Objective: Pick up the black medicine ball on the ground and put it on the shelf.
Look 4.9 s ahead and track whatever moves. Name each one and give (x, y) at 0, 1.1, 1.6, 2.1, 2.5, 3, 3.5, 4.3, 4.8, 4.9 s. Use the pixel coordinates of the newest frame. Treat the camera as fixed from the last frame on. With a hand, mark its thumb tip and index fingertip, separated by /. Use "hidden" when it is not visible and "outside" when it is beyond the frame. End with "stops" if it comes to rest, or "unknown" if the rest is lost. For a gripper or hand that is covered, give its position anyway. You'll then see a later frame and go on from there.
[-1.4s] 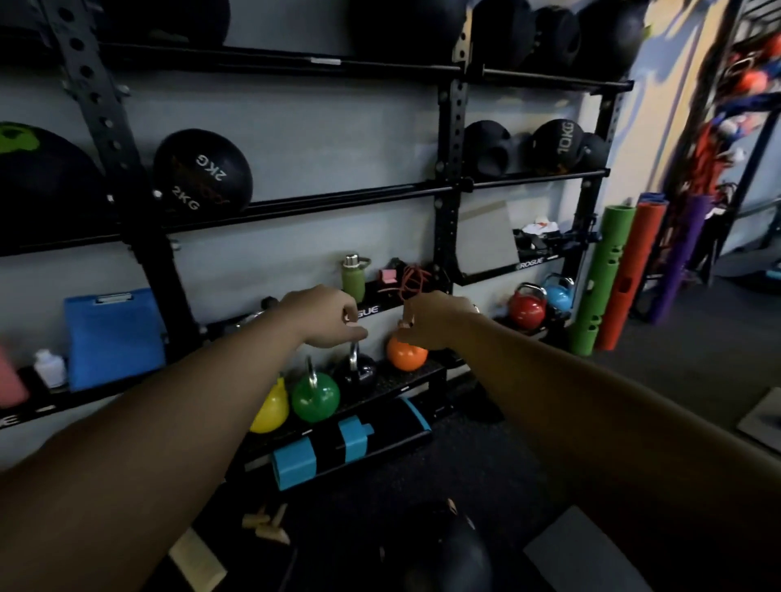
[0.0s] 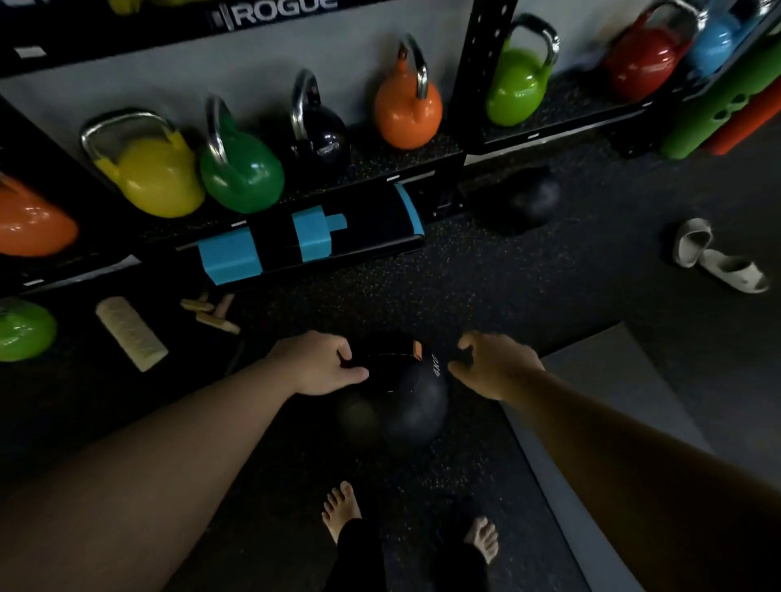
large black 4 kg medicine ball with orange tabs: (392, 393) (392, 387) (378, 326) outside hidden hidden hidden hidden hidden hidden
left hand: (372, 372)/(352, 361) (352, 371)/(333, 389) (329, 312)/(306, 319) unknown
right hand: (447, 359)/(457, 342) (402, 336)/(408, 336) (402, 266)/(408, 257) outside unknown

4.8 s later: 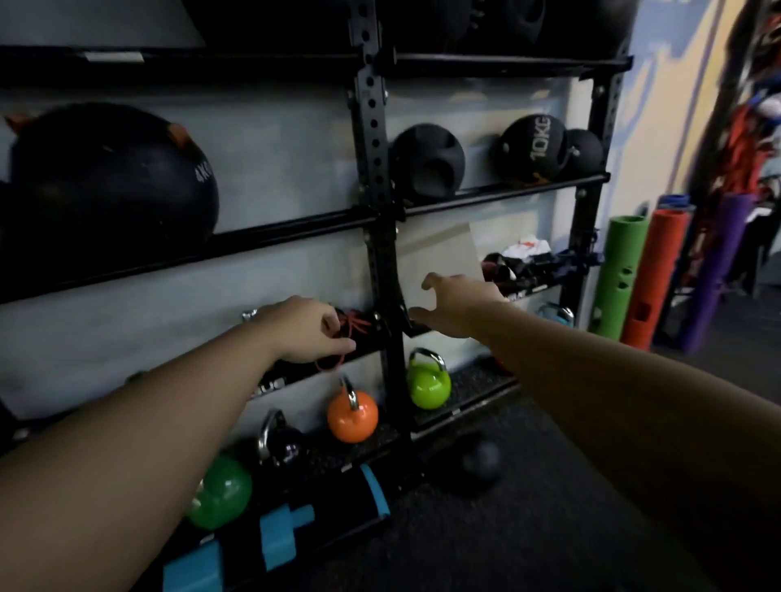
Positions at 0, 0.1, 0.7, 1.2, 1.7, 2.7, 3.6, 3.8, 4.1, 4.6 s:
small black medicine ball: (471, 463) (471, 463) (471, 463) (471, 463) (471, 463) (475, 453) (481, 411) (474, 367) (466, 313) (419, 184)
left hand: (359, 354)/(339, 340) (368, 405)/(350, 386) (506, 464)/(479, 447) (517, 414)/(489, 416) (495, 410)/(480, 414) (469, 437)/(452, 449) (479, 395)/(455, 404) (472, 357)/(449, 362) (469, 306)/(434, 309) (411, 174)/(362, 169)
right hand: (411, 320)/(428, 297) (427, 367)/(446, 344) (527, 438)/(542, 433) (542, 390)/(544, 386) (507, 398)/(506, 393) (480, 440)/(479, 425) (491, 388)/(479, 376) (490, 346)/(472, 334) (488, 297)/(469, 278) (444, 171)/(427, 138)

